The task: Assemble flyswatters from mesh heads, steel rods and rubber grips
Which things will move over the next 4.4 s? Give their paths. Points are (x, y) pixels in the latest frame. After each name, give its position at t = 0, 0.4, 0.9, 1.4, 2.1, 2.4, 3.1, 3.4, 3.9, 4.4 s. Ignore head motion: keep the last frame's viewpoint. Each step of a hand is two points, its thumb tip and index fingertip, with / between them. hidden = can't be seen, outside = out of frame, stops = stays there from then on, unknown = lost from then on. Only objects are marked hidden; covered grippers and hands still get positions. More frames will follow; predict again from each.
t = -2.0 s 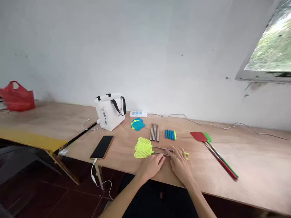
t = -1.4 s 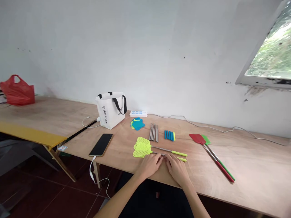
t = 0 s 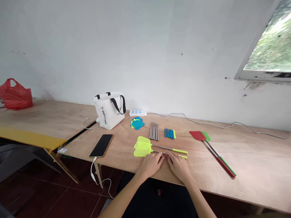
yellow-green flyswatter: (161, 153) (160, 154) (160, 153) (162, 152) (163, 152) (162, 152) (161, 150) (162, 152) (161, 155) (196, 144)
yellow-green flyswatter: (162, 147) (162, 147) (162, 147) (162, 147) (162, 147) (162, 147) (162, 147) (163, 148) (162, 153) (196, 143)
left hand: (163, 158)/(162, 160) (163, 158)/(162, 160) (163, 157)/(162, 160) (163, 157)/(162, 161) (162, 150)/(166, 149) (161, 148)/(166, 149) (160, 147)/(163, 149) (167, 156)/(170, 161) (173, 167)/(174, 171) (172, 165)/(174, 170)
right hand: (169, 157)/(165, 158) (169, 157)/(165, 158) (169, 157)/(165, 158) (171, 153)/(168, 155) (164, 156)/(162, 152) (164, 155)/(160, 154) (169, 153)/(169, 153) (171, 153)/(169, 154) (169, 157)/(167, 158) (200, 147)/(198, 148)

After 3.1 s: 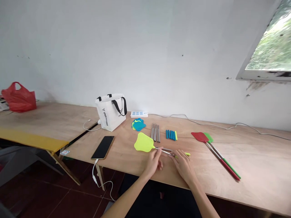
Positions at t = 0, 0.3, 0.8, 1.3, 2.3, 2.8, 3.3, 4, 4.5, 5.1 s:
yellow-green flyswatter: (163, 151) (164, 154) (163, 157) (199, 146) (210, 156) (213, 155) (212, 155) (210, 154) (211, 155) (213, 154)
yellow-green flyswatter: (164, 149) (164, 149) (164, 155) (199, 144) (213, 155) stops
left hand: (161, 149)/(165, 151) (169, 158)/(172, 163) (175, 170)/(177, 174) (175, 168)/(176, 173) (174, 166)/(176, 173) (174, 166)/(176, 172) (166, 158)/(167, 163) stops
right hand: (171, 155)/(171, 155) (173, 155)/(171, 156) (171, 159)/(169, 160) (202, 149)/(200, 150) (214, 159)/(209, 157) (217, 158)/(217, 154) (217, 158)/(215, 155) (218, 158)/(214, 156) (222, 159)/(222, 163) (218, 157)/(217, 157)

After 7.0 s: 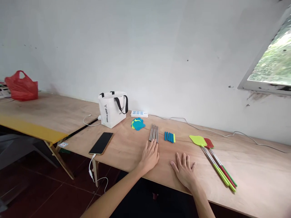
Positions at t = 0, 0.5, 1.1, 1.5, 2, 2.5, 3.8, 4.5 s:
steel rod: (157, 134) (160, 138) (163, 155) (162, 156) (161, 155) (161, 155) (163, 154) (154, 150)
steel rod: (156, 134) (158, 137) (160, 155) (158, 155) (159, 154) (159, 155) (161, 155) (153, 152)
blue rubber grip: (173, 138) (173, 138) (173, 138) (173, 138) (176, 140) (178, 142) (169, 151) (173, 153)
yellow-green rubber grip: (175, 138) (175, 138) (175, 138) (175, 138) (178, 141) (180, 142) (171, 152) (176, 153)
left hand: (159, 151)/(159, 143) (165, 153)/(161, 145) (171, 170)/(170, 162) (167, 178)/(167, 166) (166, 174)/(167, 165) (166, 170)/(164, 161) (157, 146)/(160, 146) (147, 150)/(144, 150)
right hand: (172, 164)/(177, 154) (171, 162)/(177, 154) (172, 162)/(177, 154) (173, 146)/(174, 138) (177, 144)/(175, 139) (178, 149)/(176, 146) (164, 162)/(164, 152) (173, 160)/(170, 159)

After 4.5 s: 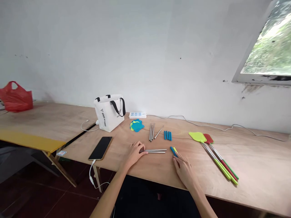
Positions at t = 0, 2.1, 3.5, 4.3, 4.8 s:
steel rod: (154, 150) (153, 157) stops
steel rod: (153, 153) (152, 160) stops
blue mesh swatter head: (138, 126) hidden (133, 130) (140, 143) (142, 146)
yellow-green mesh swatter head: (133, 125) hidden (140, 126) (144, 146) (146, 147)
right hand: (174, 159)/(171, 158) (166, 162)/(164, 153) stops

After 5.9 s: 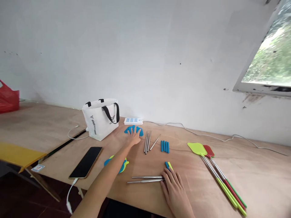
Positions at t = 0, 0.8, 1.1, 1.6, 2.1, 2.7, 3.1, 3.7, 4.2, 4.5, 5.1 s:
steel rod: (148, 177) (148, 177) (148, 177) (148, 177) (148, 177) (148, 177) (155, 180) (154, 179) (152, 176) stops
steel rod: (145, 181) (145, 181) (145, 181) (145, 181) (145, 181) (145, 181) (153, 185) (152, 182) (151, 180) (149, 179) (148, 184)
blue rubber grip: (167, 165) (167, 165) (167, 165) (167, 165) (167, 165) (170, 167) (169, 167) (171, 169) (174, 174) (171, 175) (171, 177)
yellow-green rubber grip: (170, 165) (170, 165) (170, 165) (170, 165) (170, 165) (172, 167) (171, 167) (174, 177) (176, 182) (168, 189) (168, 189)
stack of blue mesh heads: (134, 131) (131, 132) (130, 132) (128, 133) (127, 136) stops
left hand: (140, 138)/(140, 130) (137, 132)/(133, 127) (139, 132)/(136, 128) (136, 133)/(134, 128) (134, 152)/(130, 145) (123, 172)/(124, 159) (147, 181)/(151, 174) (153, 181)/(151, 179) (152, 174)/(153, 175) (152, 173)/(153, 174) (151, 172)/(155, 173)

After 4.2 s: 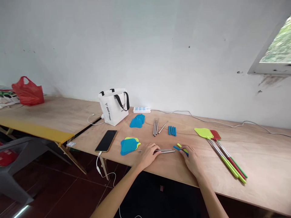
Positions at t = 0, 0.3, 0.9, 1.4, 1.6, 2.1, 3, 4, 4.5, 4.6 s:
steel rod: (161, 150) (160, 149) (160, 149) (157, 151) (155, 151) (155, 146) stops
steel rod: (161, 153) (159, 152) (158, 153) (163, 160) (163, 160) (166, 167) (159, 150) (158, 152) (157, 148) (156, 148)
blue rubber grip: (180, 150) (178, 150) (178, 151) (171, 153) (169, 154) (168, 147) stops
yellow-green rubber grip: (182, 148) (176, 147) (176, 147) (176, 147) (177, 148) (178, 148) (176, 150) (171, 154) (171, 151) (171, 151)
left hand: (161, 151)/(161, 152) (160, 150)/(162, 151) (160, 149)/(163, 150) (162, 151)/(164, 151) (163, 154)/(167, 150) (162, 156)/(163, 154) (160, 150)/(159, 151) (155, 152)/(161, 150) (153, 148)/(156, 143) (153, 148)/(156, 144)
right hand: (181, 150)/(179, 150) (180, 151)/(177, 149) (180, 150)/(177, 149) (174, 153)/(171, 151) (171, 154)/(167, 152) (179, 149)/(176, 147) (181, 151)/(178, 152) (173, 154)/(171, 154) (171, 156)/(176, 143) (172, 155)/(176, 145)

